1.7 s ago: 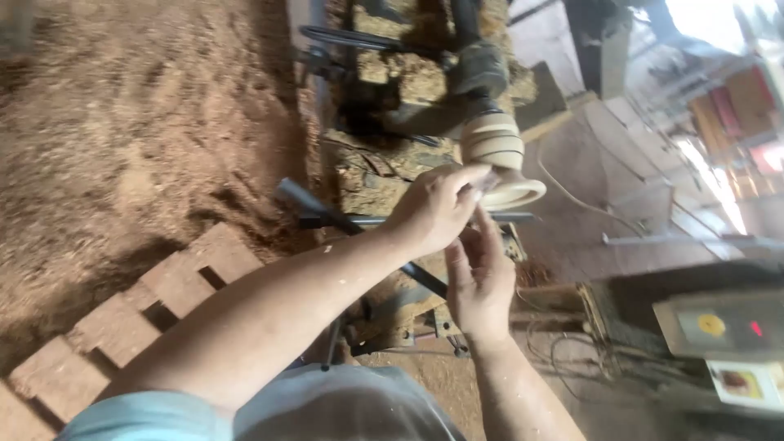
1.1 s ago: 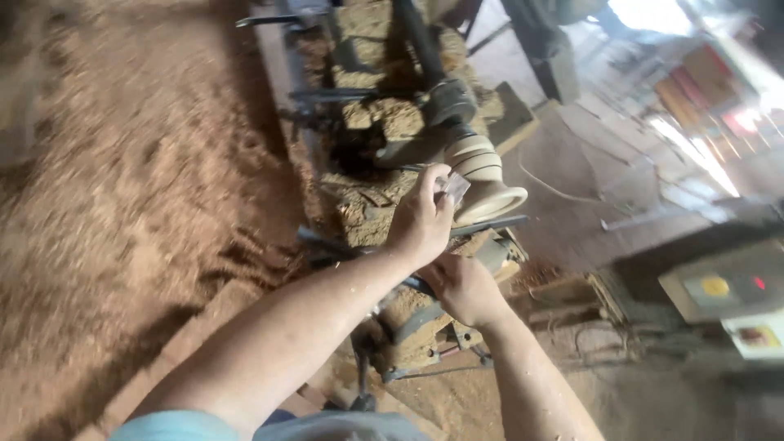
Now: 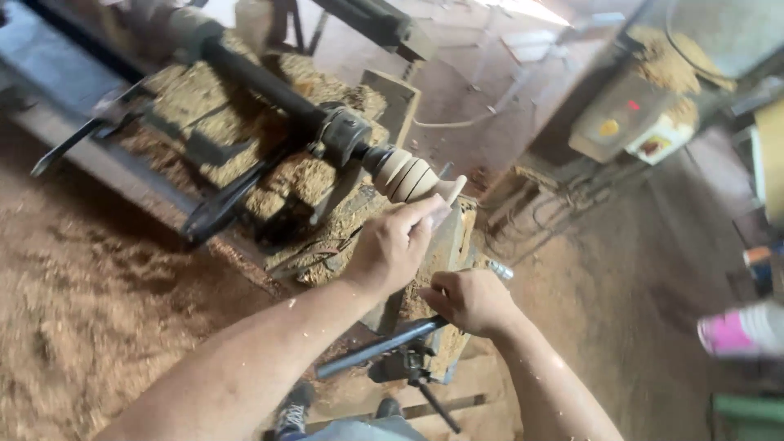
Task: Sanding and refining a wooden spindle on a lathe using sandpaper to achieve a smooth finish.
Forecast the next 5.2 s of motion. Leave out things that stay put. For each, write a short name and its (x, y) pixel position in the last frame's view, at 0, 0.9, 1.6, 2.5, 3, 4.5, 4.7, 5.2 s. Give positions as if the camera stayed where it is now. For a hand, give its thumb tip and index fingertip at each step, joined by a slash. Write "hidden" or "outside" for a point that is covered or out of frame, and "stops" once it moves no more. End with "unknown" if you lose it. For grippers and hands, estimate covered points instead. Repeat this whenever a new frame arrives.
small folded piece of sandpaper: (439, 213) (428, 183) (426, 180) (406, 175) (416, 184) (408, 160) (406, 162) (407, 175)
left hand: (430, 218)/(446, 204) (427, 200)/(440, 180) (417, 198)/(429, 182) (393, 194)/(410, 177) (397, 205)/(416, 190) (383, 187)/(393, 181) (373, 193)/(387, 183) (383, 200)/(392, 191)
right hand: (424, 293)/(445, 302) (431, 289)/(442, 299) (440, 288)/(444, 297) (377, 238)/(407, 180) (369, 236)/(391, 216) (409, 165)/(420, 158) (400, 163)/(412, 155) (402, 176)/(418, 165)

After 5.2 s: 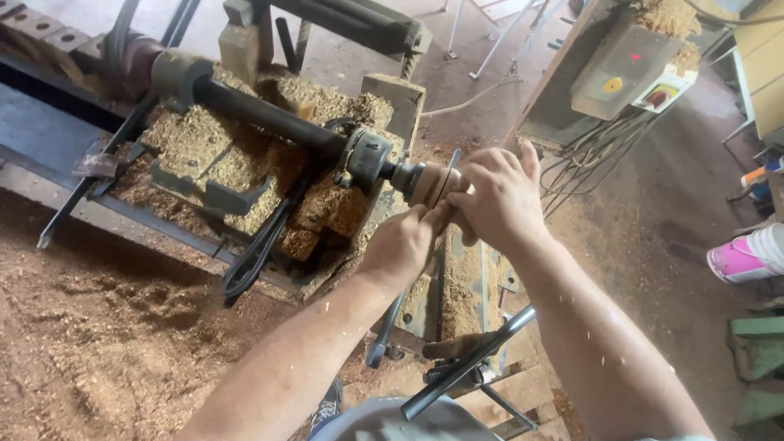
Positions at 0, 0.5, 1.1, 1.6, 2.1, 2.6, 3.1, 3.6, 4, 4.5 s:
small folded piece of sandpaper: (454, 200) (408, 209) (424, 187) (422, 188) (417, 184) (419, 185) (405, 181) (446, 171) (461, 171) (466, 165)
left hand: (435, 231)/(441, 217) (388, 227)/(404, 198) (402, 206)/(420, 188) (402, 204)/(421, 189) (402, 202)/(418, 184) (403, 199)/(418, 184) (400, 196)/(405, 165) (453, 185)/(433, 186) (460, 179)/(446, 190) (467, 178)/(449, 182)
right hand: (448, 201)/(464, 187) (401, 251)/(412, 216) (389, 231)/(421, 189) (376, 239)/(415, 195) (373, 234)/(415, 188) (377, 239)/(414, 192) (395, 247)/(411, 198) (400, 302)/(414, 306) (417, 303)/(420, 311) (438, 304)/(441, 320)

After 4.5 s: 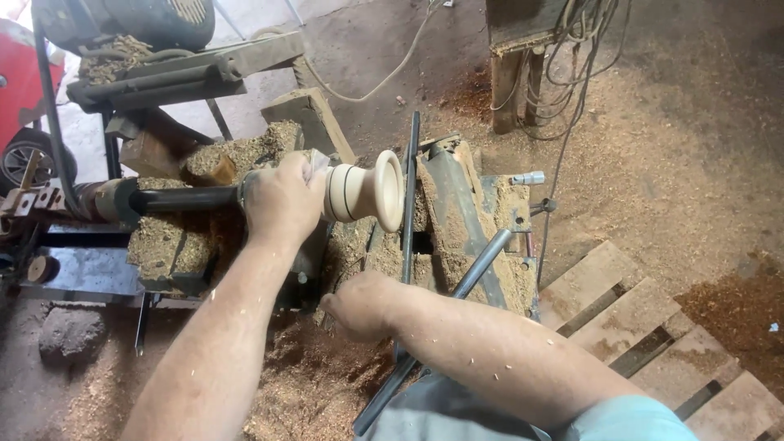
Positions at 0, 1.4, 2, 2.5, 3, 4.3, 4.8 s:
small folded piece of sandpaper: (316, 163) (289, 257) (287, 224) (310, 181) (317, 173) (344, 183) hidden
left hand: (324, 174)/(311, 188) (281, 257)/(285, 250) (294, 229)/(292, 237) (317, 191)/(311, 198) (320, 185)/(308, 194) (338, 217)/(344, 197) (327, 198)/(330, 190)
right hand: (338, 315)/(353, 327) (289, 273)/(299, 273) (323, 279)/(326, 280) (328, 322)/(337, 313) (335, 320)/(341, 317) stops

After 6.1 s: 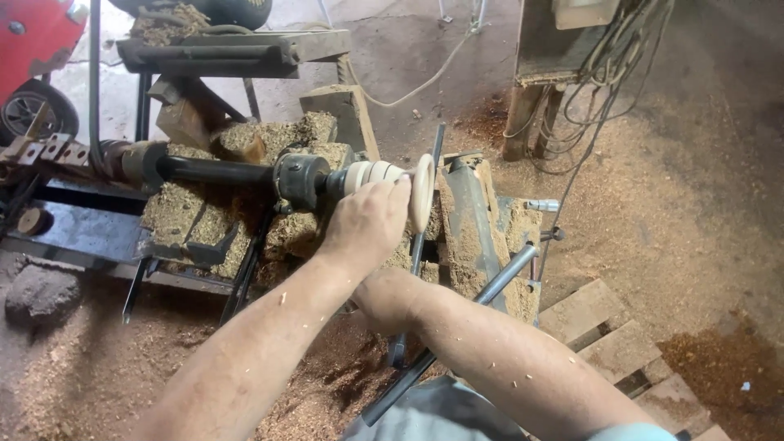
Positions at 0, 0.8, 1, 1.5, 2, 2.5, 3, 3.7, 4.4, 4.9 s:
small folded piece of sandpaper: (403, 179) (397, 172) (396, 171) (392, 167) (395, 168) (392, 166) (390, 168) hidden hidden (357, 146)
left hand: (414, 197)/(403, 209) (387, 189)/(387, 197) (385, 190)/(388, 192) (358, 175)/(366, 189) (366, 177)/(371, 189) (359, 176)/(368, 181) (365, 180)/(369, 187) (386, 183)/(391, 195) (367, 178)/(365, 184) (340, 168)/(345, 170)
right hand: (355, 320)/(366, 310) (360, 317)/(360, 312) (354, 312)/(358, 310) (359, 301)/(362, 304) (361, 301)/(366, 305) (362, 303)/(365, 303) (360, 302)/(365, 310) (360, 304)/(361, 305) (364, 307)/(355, 293) (353, 293)/(341, 282)

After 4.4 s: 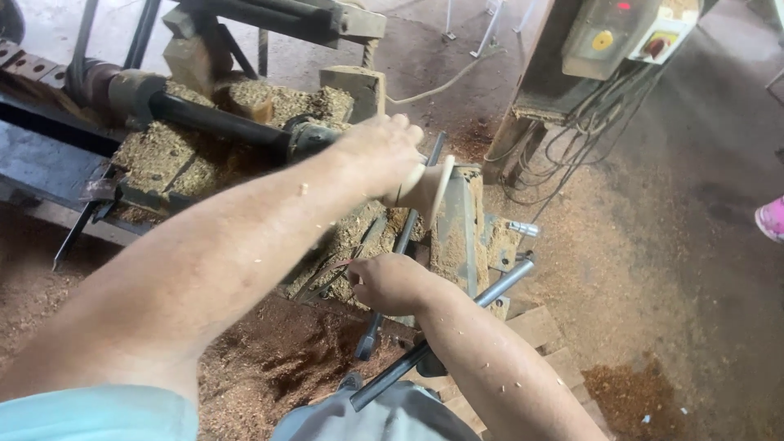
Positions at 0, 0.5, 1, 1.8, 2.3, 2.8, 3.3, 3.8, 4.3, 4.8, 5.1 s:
small folded piece of sandpaper: hidden (395, 134) (344, 157) (380, 163) (363, 171) (355, 167) (385, 150) (373, 159) (352, 172) (359, 167) (363, 165)
left hand: (396, 167)/(390, 174) (375, 152)/(376, 155) (325, 168)/(344, 169) (357, 173)/(378, 170) (348, 223)/(353, 212) (326, 294)/(327, 290) (325, 296)/(329, 287) (330, 300)/(335, 296) (327, 316)/(334, 299) (320, 336)/(330, 323) (324, 336)/(334, 327)
right hand: (363, 295)/(353, 280) (358, 279)/(343, 267) (350, 189)/(341, 160) (385, 180)/(372, 171) (374, 175)/(362, 170) (364, 173)/(349, 166) (387, 141)/(378, 134) (382, 164)/(371, 157) (356, 175)/(339, 171) (367, 171)/(355, 165) (373, 167)/(362, 165)

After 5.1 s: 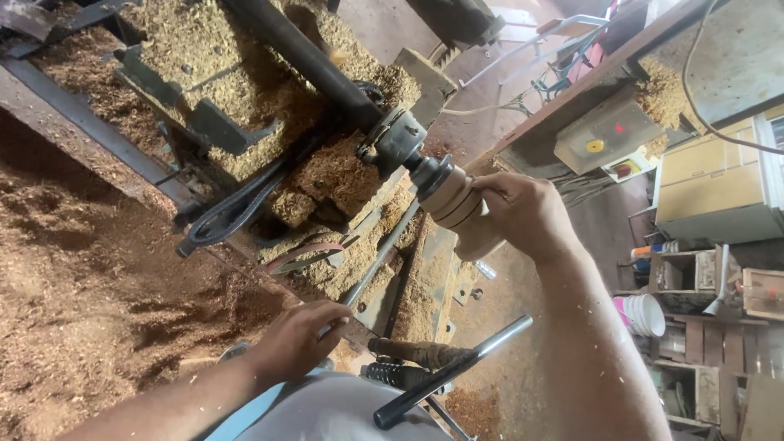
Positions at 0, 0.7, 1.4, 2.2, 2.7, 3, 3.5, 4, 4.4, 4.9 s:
small folded piece of sandpaper: (477, 189) (457, 172) (456, 175) (469, 183) (473, 184) (482, 184) (484, 198) (481, 266) (508, 254) (539, 207)
left hand: (342, 329)/(353, 322) (323, 332)/(329, 320) (313, 338)/(322, 332) (307, 354)/(316, 344) (304, 354)/(314, 340) (304, 350)/(314, 339) (322, 339)/(335, 323) (464, 304)/(482, 270) (496, 278)/(500, 266) (533, 223)/(517, 215)
right hand: (488, 195)/(473, 187) (470, 175)/(454, 168) (464, 178)/(452, 171) (475, 183)/(466, 180) (478, 187)/(469, 186) (491, 193)/(484, 195) (489, 203)/(482, 201) (488, 281)/(491, 253) (495, 297)/(510, 264) (505, 312)/(506, 286)

